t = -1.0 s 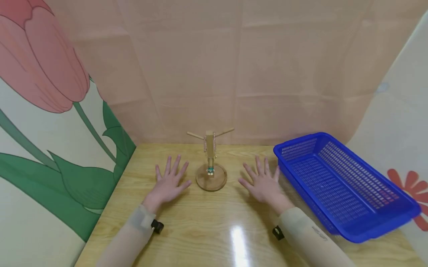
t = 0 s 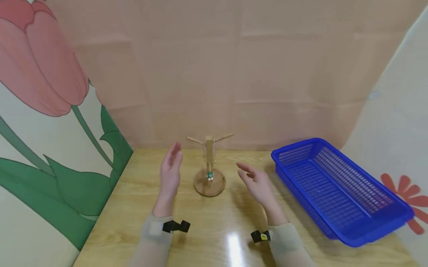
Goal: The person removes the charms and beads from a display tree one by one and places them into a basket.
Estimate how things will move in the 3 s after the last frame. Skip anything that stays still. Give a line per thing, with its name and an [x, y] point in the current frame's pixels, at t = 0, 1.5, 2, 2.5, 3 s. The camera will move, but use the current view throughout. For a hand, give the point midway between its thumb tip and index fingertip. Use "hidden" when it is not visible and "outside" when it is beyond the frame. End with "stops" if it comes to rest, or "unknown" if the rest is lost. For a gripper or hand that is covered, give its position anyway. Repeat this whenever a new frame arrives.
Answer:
pink bead bracelet: [215, 148] [217, 146] [218, 147] [225, 143] [226, 139]
left hand: [186, 147] [201, 139] stops
right hand: [245, 167] [223, 146] [226, 143] [234, 138] [237, 134]

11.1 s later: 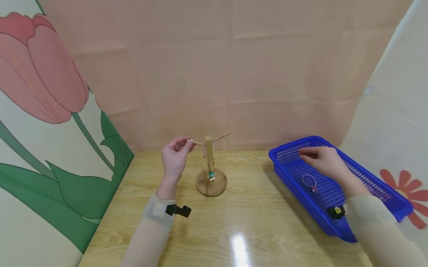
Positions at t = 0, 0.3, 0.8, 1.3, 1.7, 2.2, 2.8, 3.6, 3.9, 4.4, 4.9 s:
right hand: [307, 154] [298, 154] [282, 158] [258, 164] [248, 166] [234, 166] [222, 164] [221, 166] [222, 167] stops

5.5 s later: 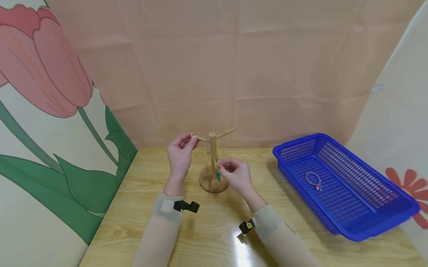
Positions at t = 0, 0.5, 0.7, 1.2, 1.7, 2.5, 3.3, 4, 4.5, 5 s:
green charm keychain: [218, 173] [217, 174] [218, 174] [220, 176] [227, 177] [249, 167] [294, 145] [316, 148] [325, 167] [325, 172]
right hand: [227, 167] [228, 167] [228, 168] [229, 168] [237, 170] [262, 159] [309, 132] [329, 138] [339, 157] [337, 164]

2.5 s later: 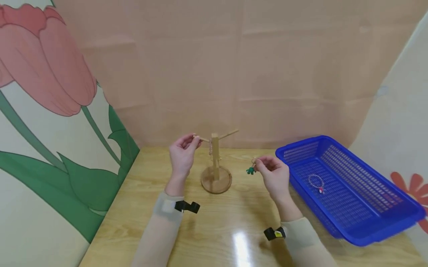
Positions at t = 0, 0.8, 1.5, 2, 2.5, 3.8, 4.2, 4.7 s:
green charm keychain: [251, 168] [298, 147] [320, 151] [329, 169] [329, 175] [305, 170] [305, 171] [309, 170]
right hand: [264, 161] [313, 134] [333, 140] [342, 159] [341, 167] [318, 163] [323, 163] [325, 164]

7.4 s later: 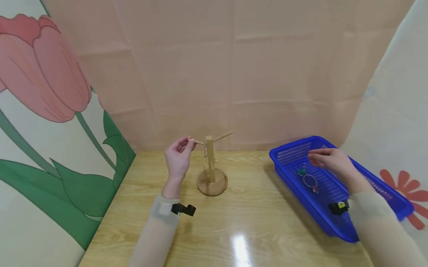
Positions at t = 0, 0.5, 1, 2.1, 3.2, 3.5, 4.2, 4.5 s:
left hand: [200, 139] [199, 139] [200, 139] [203, 138] [204, 137] [205, 137] [205, 141] [210, 152]
right hand: [317, 154] [315, 153] [310, 155] [281, 159] [260, 160] [257, 160] [254, 161] [254, 161]

